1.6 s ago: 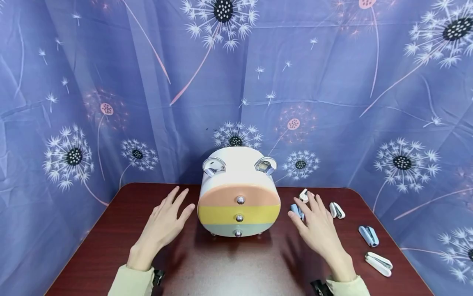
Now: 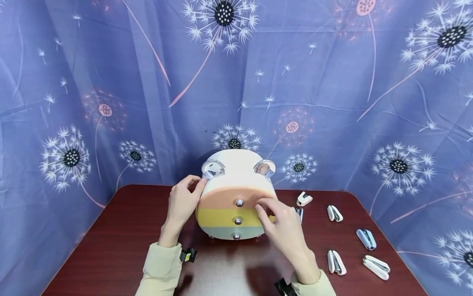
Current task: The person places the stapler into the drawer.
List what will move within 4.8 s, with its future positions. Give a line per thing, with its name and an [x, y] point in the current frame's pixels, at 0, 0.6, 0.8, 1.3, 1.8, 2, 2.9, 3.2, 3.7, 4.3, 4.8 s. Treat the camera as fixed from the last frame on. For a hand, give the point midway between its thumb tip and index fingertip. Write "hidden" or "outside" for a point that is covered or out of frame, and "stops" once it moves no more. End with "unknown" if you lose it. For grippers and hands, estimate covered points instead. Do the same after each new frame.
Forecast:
peach drawer with silver knob: [238, 198] [238, 198] [238, 198] [238, 198] [239, 205] [238, 209] [240, 225] [241, 228] stops
right hand: [259, 206] [243, 204] [240, 204] [239, 204] [240, 215] [240, 221] [243, 242] [244, 246] [242, 248] [249, 247] [295, 226]

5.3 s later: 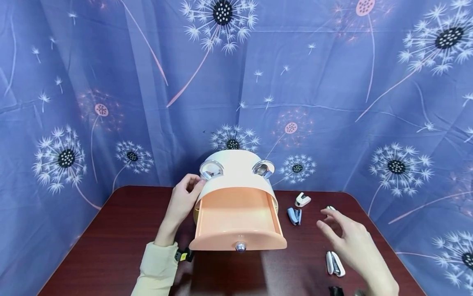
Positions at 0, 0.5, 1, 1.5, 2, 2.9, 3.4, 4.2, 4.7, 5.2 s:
white mini stapler: [335, 264] [335, 264] [335, 265] [335, 265] [334, 256] [321, 238] [310, 221] [265, 207] [236, 211] [221, 217]
right hand: [320, 217] [329, 238] [331, 256] [333, 260] [334, 250] [318, 233] [306, 218] [261, 210] [232, 212] [219, 219]

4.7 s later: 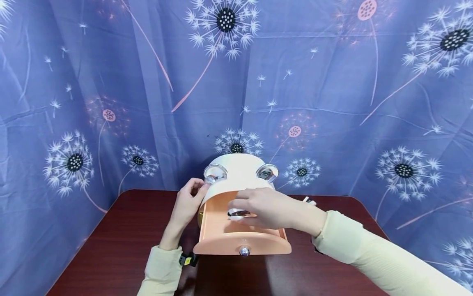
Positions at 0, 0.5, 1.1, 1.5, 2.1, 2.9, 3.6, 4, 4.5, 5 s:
white mini stapler: [239, 214] [224, 220] [220, 221] [222, 217] stops
white mini stapler: [388, 275] [388, 275] [388, 275] [388, 275] [388, 275] [388, 275] [388, 275] [383, 275] [381, 276] [374, 262]
right hand: [236, 215] [222, 222] [215, 221] [221, 219] [260, 214] [353, 219] [383, 254] [383, 271] [381, 275] [372, 262]

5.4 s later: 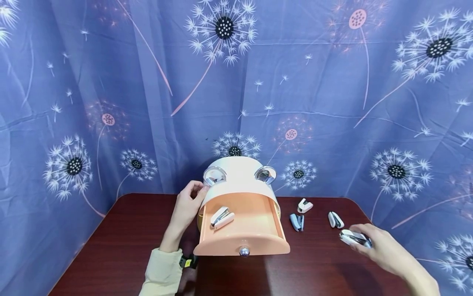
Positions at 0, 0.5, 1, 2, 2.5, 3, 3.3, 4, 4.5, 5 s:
white mini stapler: [354, 239] [322, 225] [296, 211] [247, 218] [242, 220] stops
right hand: [352, 239] [322, 227] [296, 213] [245, 221] [241, 220] [243, 217] [262, 207] [301, 197] [305, 213] [298, 216]

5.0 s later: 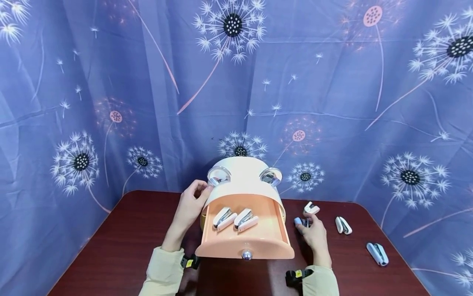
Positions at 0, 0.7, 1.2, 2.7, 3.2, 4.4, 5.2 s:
blue mini stapler: [301, 224] [300, 226] [303, 225] [293, 208] [269, 216] [261, 216] [259, 217]
right hand: [304, 220] [301, 225] [305, 224] [293, 205] [270, 214] [265, 222] [259, 220]

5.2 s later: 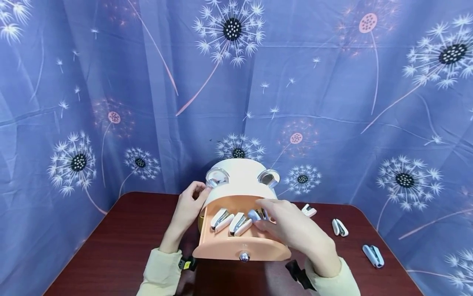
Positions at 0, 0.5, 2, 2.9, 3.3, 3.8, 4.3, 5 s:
peach drawer with silver knob: [242, 240] [242, 240] [242, 241] [241, 219] [241, 211] stops
right hand: [258, 221] [262, 227] [248, 264] [248, 236] [247, 224] [246, 217] [245, 224] [242, 233]

